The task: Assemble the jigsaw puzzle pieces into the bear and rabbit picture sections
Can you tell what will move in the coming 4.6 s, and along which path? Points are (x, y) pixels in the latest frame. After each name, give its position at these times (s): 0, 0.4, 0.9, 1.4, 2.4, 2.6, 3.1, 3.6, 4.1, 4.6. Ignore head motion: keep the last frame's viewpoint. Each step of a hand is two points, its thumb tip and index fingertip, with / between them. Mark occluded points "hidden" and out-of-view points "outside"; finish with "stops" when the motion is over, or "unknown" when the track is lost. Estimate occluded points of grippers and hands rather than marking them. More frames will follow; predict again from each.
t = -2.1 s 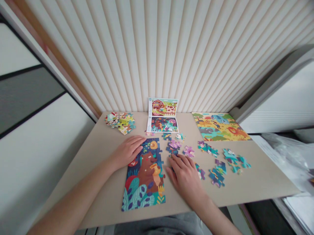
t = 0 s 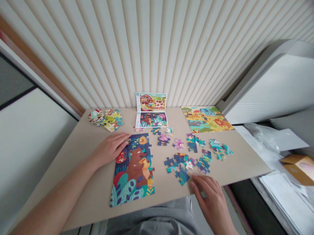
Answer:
pink and purple puzzle piece: (164, 138) (164, 138) (164, 138) (164, 137) (175, 134) (175, 134) (175, 135) (177, 132) (176, 130) hidden
dark puzzle piece with orange stripes: (162, 142) (162, 142) (162, 142) (162, 142) (162, 142) (162, 142) (162, 142) (162, 142) (165, 141) (172, 135)
right hand: (193, 185)/(191, 179) (199, 184)/(194, 178) (211, 169)/(207, 164) (165, 143)/(164, 131) (179, 138)/(174, 132) (180, 139)/(174, 132) (178, 139)/(173, 131) (180, 135)/(176, 129) (167, 147)/(162, 138) (173, 139)/(169, 131)

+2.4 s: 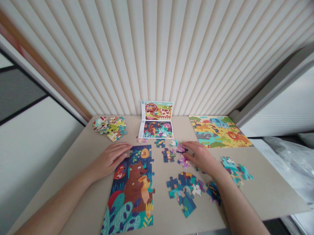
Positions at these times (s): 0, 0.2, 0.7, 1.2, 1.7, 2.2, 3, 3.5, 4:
dark puzzle piece with orange stripes: (169, 155) (169, 155) (169, 155) (169, 155) (169, 156) (177, 149) (182, 148) stops
left hand: (125, 156)/(132, 147) (125, 156)/(132, 147) (125, 155)/(132, 147) (125, 156)/(132, 147) (125, 156)/(132, 147) (125, 154)/(133, 147) (120, 151)/(126, 144) stops
right hand: (186, 153)/(180, 145) (186, 154)/(180, 145) (184, 154)/(179, 144) (186, 150)/(182, 142) (171, 163)/(166, 152) (179, 155)/(174, 144) (183, 152)/(177, 143) stops

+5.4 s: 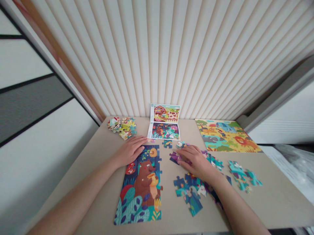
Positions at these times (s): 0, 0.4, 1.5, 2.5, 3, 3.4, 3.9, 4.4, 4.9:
blue patterned puzzle piece: (191, 179) (191, 179) (191, 179) (191, 179) (191, 179) (192, 181) (223, 177) (229, 183) (232, 186)
right hand: (179, 161)/(175, 152) (180, 158)/(174, 151) (223, 168)/(218, 161) (211, 184)/(205, 174) (231, 195)/(226, 185) (196, 199)/(194, 181) (219, 185)/(222, 174) (230, 195)/(232, 184) (194, 191)/(188, 177)

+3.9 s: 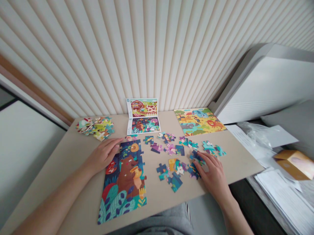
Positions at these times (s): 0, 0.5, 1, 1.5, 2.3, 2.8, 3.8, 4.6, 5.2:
navy corner puzzle piece with yellow back: (172, 164) (172, 164) (173, 165) (178, 158) (176, 153) (171, 151) (172, 167) (159, 154) (132, 157)
blue patterned puzzle piece: (197, 155) (202, 159) stops
left hand: (118, 148)/(124, 140) (118, 148)/(124, 140) (118, 148)/(124, 140) (118, 147)/(125, 140) (118, 147)/(124, 139) (116, 149)/(121, 142) (117, 150)/(121, 144) (112, 146)/(118, 141) (130, 168)/(133, 150)
right hand: (196, 163)/(197, 153) (204, 169)/(206, 159) (175, 173)/(169, 162) (175, 160)/(169, 158) (187, 165)/(180, 163) (180, 160)/(175, 155) (180, 171)/(174, 164) (163, 150)/(166, 154) (135, 151)/(140, 156)

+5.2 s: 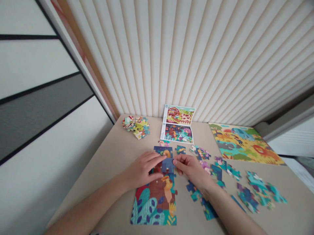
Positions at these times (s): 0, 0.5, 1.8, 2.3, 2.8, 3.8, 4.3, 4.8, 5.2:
navy corner puzzle piece with yellow back: (168, 166) (146, 147) (150, 152) (153, 151) (149, 151) stops
left hand: (162, 176)/(167, 158) (143, 152)/(144, 143) (149, 154)/(155, 149) (152, 156)/(157, 149) (134, 182)/(141, 172) (134, 198)/(141, 182) (135, 199)/(140, 180) (135, 199)/(140, 181) (133, 187)/(139, 172)
right hand: (172, 161)/(172, 166) (184, 158)/(181, 155) (183, 166)/(178, 161) (186, 162)/(181, 160) (199, 184)/(192, 178) (193, 199)/(193, 188) (194, 198)/(194, 189) (196, 198)/(194, 188) (200, 194)/(196, 184)

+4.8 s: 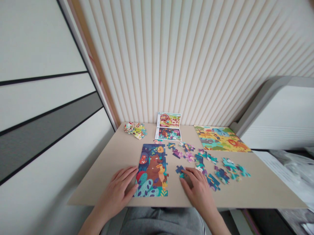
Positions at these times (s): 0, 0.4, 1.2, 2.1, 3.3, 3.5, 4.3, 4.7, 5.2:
dark puzzle piece with orange stripes: (187, 148) (187, 148) (187, 148) (187, 148) (187, 147) (187, 147) (182, 145) (172, 159) (173, 159)
left hand: (135, 185)/(139, 170) (134, 174)/(139, 163) (143, 148)/(147, 146) stops
right hand: (184, 179)/(183, 172) (186, 174)/(183, 168) (179, 157)/(175, 151) (174, 161)/(171, 162) (189, 151)/(187, 144) (188, 151)/(187, 144) (182, 151)/(182, 141) (174, 163)/(172, 153) (174, 164)/(170, 154)

